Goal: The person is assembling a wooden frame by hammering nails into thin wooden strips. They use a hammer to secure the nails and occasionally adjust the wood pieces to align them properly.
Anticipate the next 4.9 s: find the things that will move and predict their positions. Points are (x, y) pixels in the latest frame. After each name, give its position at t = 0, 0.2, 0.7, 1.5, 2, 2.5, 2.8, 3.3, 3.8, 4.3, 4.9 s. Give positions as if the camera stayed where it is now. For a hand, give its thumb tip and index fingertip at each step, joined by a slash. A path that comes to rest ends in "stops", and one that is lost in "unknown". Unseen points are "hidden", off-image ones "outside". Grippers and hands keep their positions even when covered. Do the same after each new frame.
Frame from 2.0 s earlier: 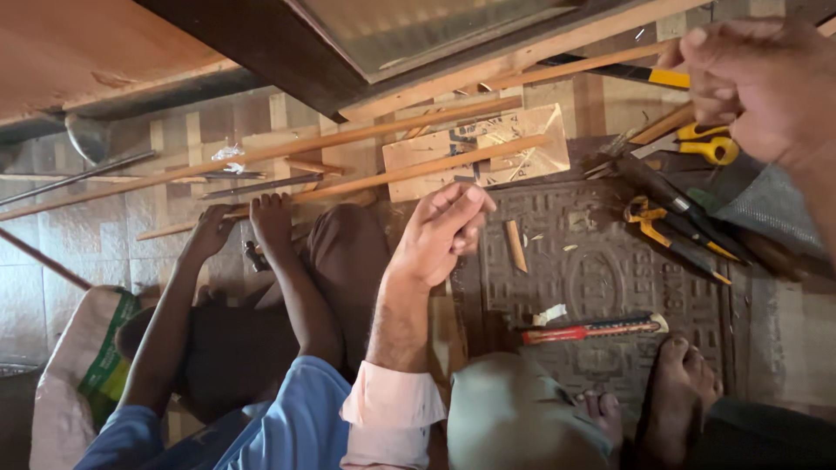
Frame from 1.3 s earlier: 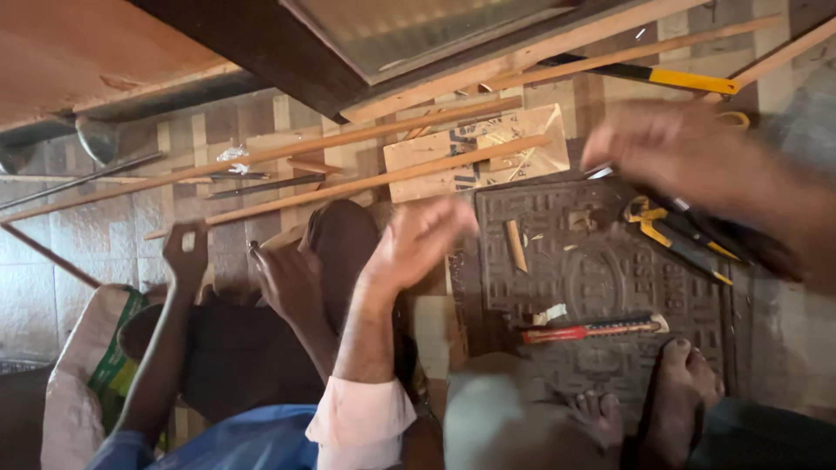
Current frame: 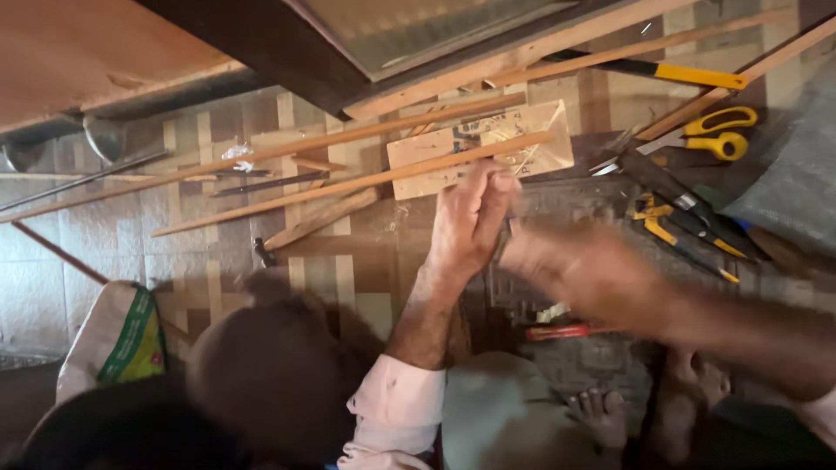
small bunch of nails: hidden hidden (513, 193) (517, 190) (493, 179) (521, 191) (520, 193) (520, 195) (527, 191) (516, 221) (522, 227)
left hand: (501, 181)/(506, 182) (481, 201)/(494, 210) (489, 193)/(506, 222) (512, 183)/(516, 195) (465, 171)/(494, 168) (509, 189)/(507, 187) (515, 183)/(503, 182) (517, 206)/(526, 205) (511, 234)/(499, 201) (510, 236)/(516, 232) (523, 247)/(521, 226)
right hand: (526, 253)/(520, 243) (547, 216)/(531, 201) (533, 202)/(514, 191) (529, 208)/(525, 206) (498, 201)/(491, 173) (519, 206)/(511, 216) (547, 187)/(521, 205) (539, 202)/(534, 186) (546, 205)/(545, 212) (553, 234)/(533, 207) (535, 220)/(530, 211)

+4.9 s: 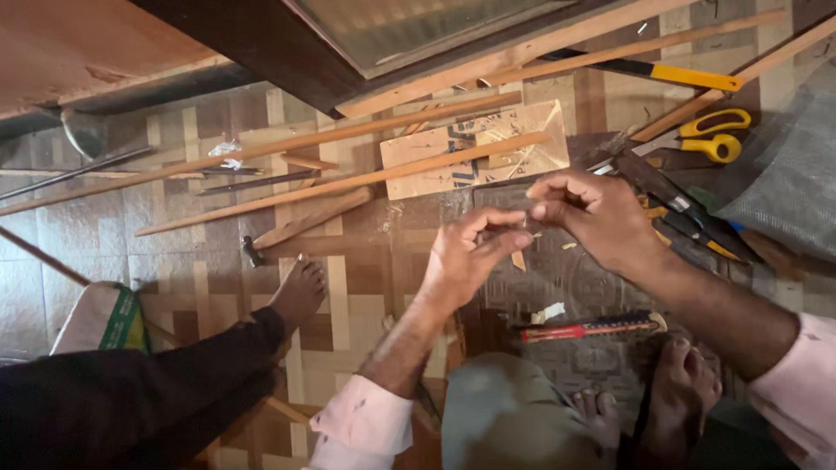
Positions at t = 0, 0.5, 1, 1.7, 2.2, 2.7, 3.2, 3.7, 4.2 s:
thin wooden strip with mitred ends: (344, 184) (344, 184) (344, 184) (344, 184) (349, 184) (351, 181) (340, 161) (329, 161) (325, 162)
red-handled claw hammer: (575, 330) (575, 330) (580, 330) (581, 336) (580, 334) (580, 334) (580, 334) (580, 334) (597, 326)
left hand: (528, 240)/(526, 217) (506, 209)/(491, 190) (357, 160)/(367, 158) (451, 183)/(445, 183) (450, 202)/(440, 197) (484, 159)/(484, 146) (510, 155)/(509, 146) (512, 152)/(511, 147) (515, 155)/(516, 147)
right hand: (540, 211)/(535, 202) (543, 220)/(532, 233) (629, 355)/(600, 325) (593, 345)/(581, 320) (540, 141)/(543, 118) (530, 148)/(533, 143) (532, 151)/(537, 143) (554, 191)/(560, 188) (619, 345)/(613, 329)

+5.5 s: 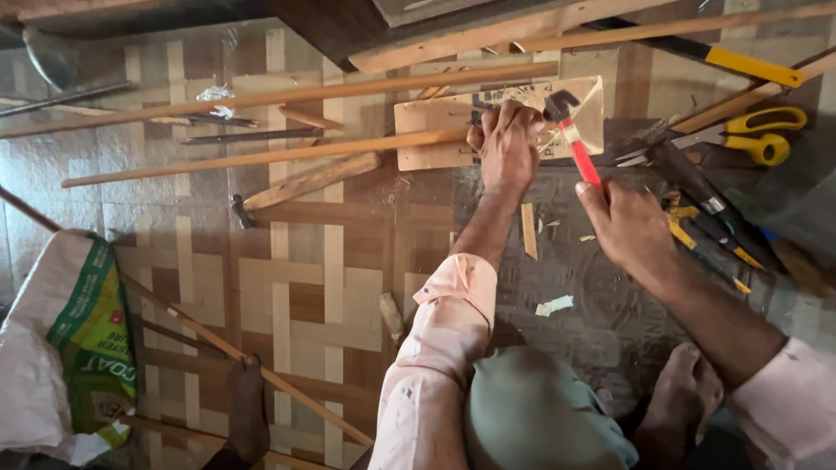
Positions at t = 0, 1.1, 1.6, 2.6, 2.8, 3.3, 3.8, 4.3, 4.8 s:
thin wooden strip with mitred ends: (311, 153) (331, 141) (327, 144) (309, 152) (314, 151) (391, 137) (392, 141) stops
red-handled claw hammer: (589, 171) (594, 164) (612, 156) (586, 158) (620, 156) (621, 246) (617, 245) (614, 245) (619, 254)
left hand: (536, 121)/(538, 118) (433, 139)/(435, 120) (421, 139)/(449, 109) (425, 138)/(440, 119) (419, 137)/(440, 115) (493, 136)/(511, 114) (476, 120)/(469, 112) (455, 110)/(461, 83) (463, 97)/(466, 80)
right hand: (580, 192)/(598, 202) (585, 180)/(600, 193) (604, 167)/(606, 195) (580, 164)/(596, 178) (610, 167)/(609, 199) (608, 260)/(632, 256) (615, 222)/(629, 209) (610, 226)/(622, 221) (604, 139)/(590, 118)

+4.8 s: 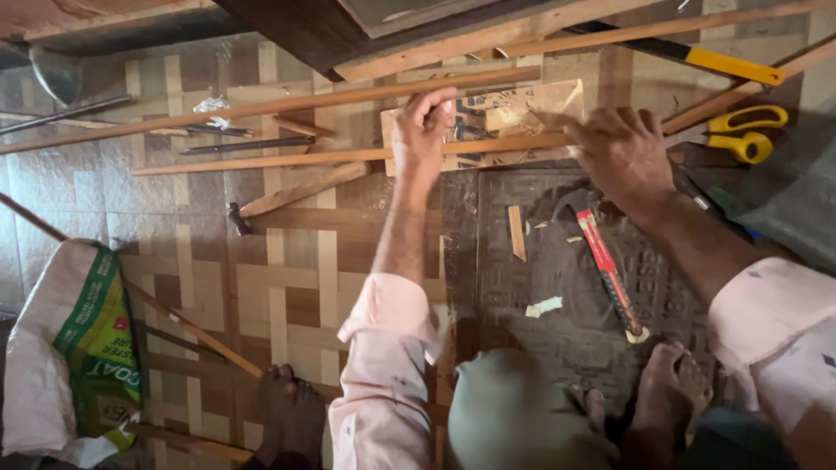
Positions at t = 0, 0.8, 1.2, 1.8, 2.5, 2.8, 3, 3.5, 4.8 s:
thin wooden strip with mitred ends: (381, 154) (394, 151) (399, 151) (435, 155) (411, 156) (424, 153) (427, 148) (411, 151) (391, 152)
red-handled claw hammer: (602, 256) (602, 256) (602, 256) (610, 258) (594, 269) (602, 269) (602, 269) (602, 269) (590, 164)
left hand: (448, 107)/(450, 91) (524, 134)/(525, 130) (523, 134)/(524, 128) (524, 141)/(525, 129) stops
right hand: (585, 145)/(570, 125) (659, 120)/(645, 108) (650, 116)/(647, 101) (600, 261)/(618, 249) (586, 254)/(585, 271) (636, 191)/(654, 201) (657, 120)/(672, 101) (624, 121)/(639, 109) (587, 179)/(595, 141)

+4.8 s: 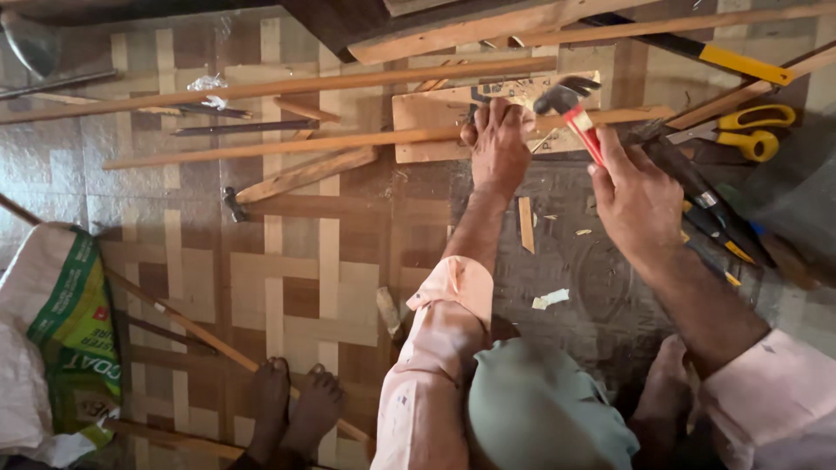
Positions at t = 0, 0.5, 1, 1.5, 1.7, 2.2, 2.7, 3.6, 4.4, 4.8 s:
thin wooden strip with mitred ends: (392, 137) (391, 138) (390, 138) (387, 145) (381, 147) (380, 145) (413, 131) (490, 133) (485, 138) (496, 126)
red-handled claw hammer: (598, 151) (583, 156) (587, 162) (589, 159) (588, 159) (575, 151) (592, 236) (594, 255) (593, 266) (593, 266)
left hand: (521, 128)/(528, 120) (524, 129)/(530, 117) (469, 111)/(457, 108) (439, 132)/(432, 128) (436, 134)/(435, 133) (438, 131)/(435, 131) (455, 117)/(457, 112) (463, 123)/(472, 112) (470, 107)/(470, 93) (519, 121)/(522, 114)
right hand: (593, 167)/(604, 128) (583, 171)/(589, 122) (588, 183)/(592, 143) (589, 176)/(592, 138) (589, 172)/(590, 137) (572, 168)/(577, 129) (581, 241)/(583, 210) (586, 263)/(599, 240) (604, 139)/(618, 107) (665, 116)/(660, 103)

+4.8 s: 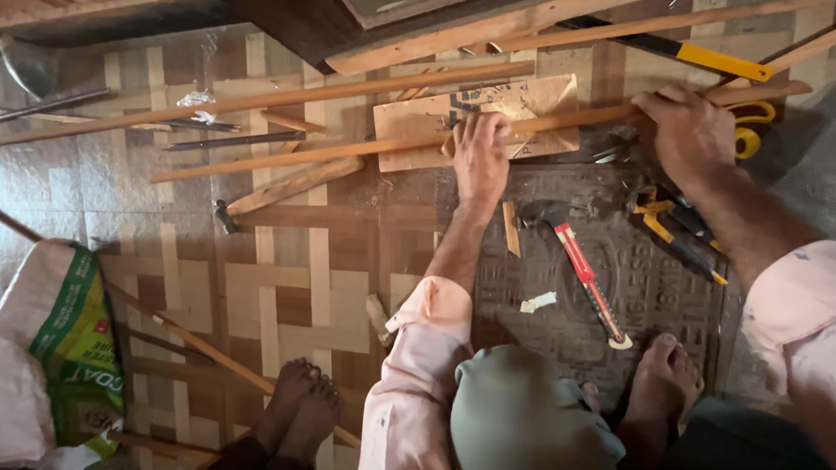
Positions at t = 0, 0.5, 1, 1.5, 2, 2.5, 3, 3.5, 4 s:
thin wooden strip with mitred ends: (483, 132) (490, 132) (487, 133) (484, 132) (485, 128) (525, 120) (534, 121) stops
red-handled claw hammer: (583, 268) (583, 268) (588, 273) (566, 160) (575, 158) (580, 272) stops
left hand: (504, 127)/(506, 120) (514, 130)/(517, 121) (515, 136)/(520, 126) (519, 125)/(521, 117) (517, 125)/(519, 118) (508, 130)/(518, 114) (438, 113)/(441, 106) (443, 104)/(440, 101) (450, 109)/(450, 93)
right hand: (647, 117)/(642, 105) (635, 131)/(647, 106) (569, 260)/(577, 252) (561, 167)/(571, 142) (569, 165)/(578, 160) (580, 236)/(587, 228) (633, 125)/(619, 120) (633, 127)/(619, 108) (657, 120)/(642, 101)

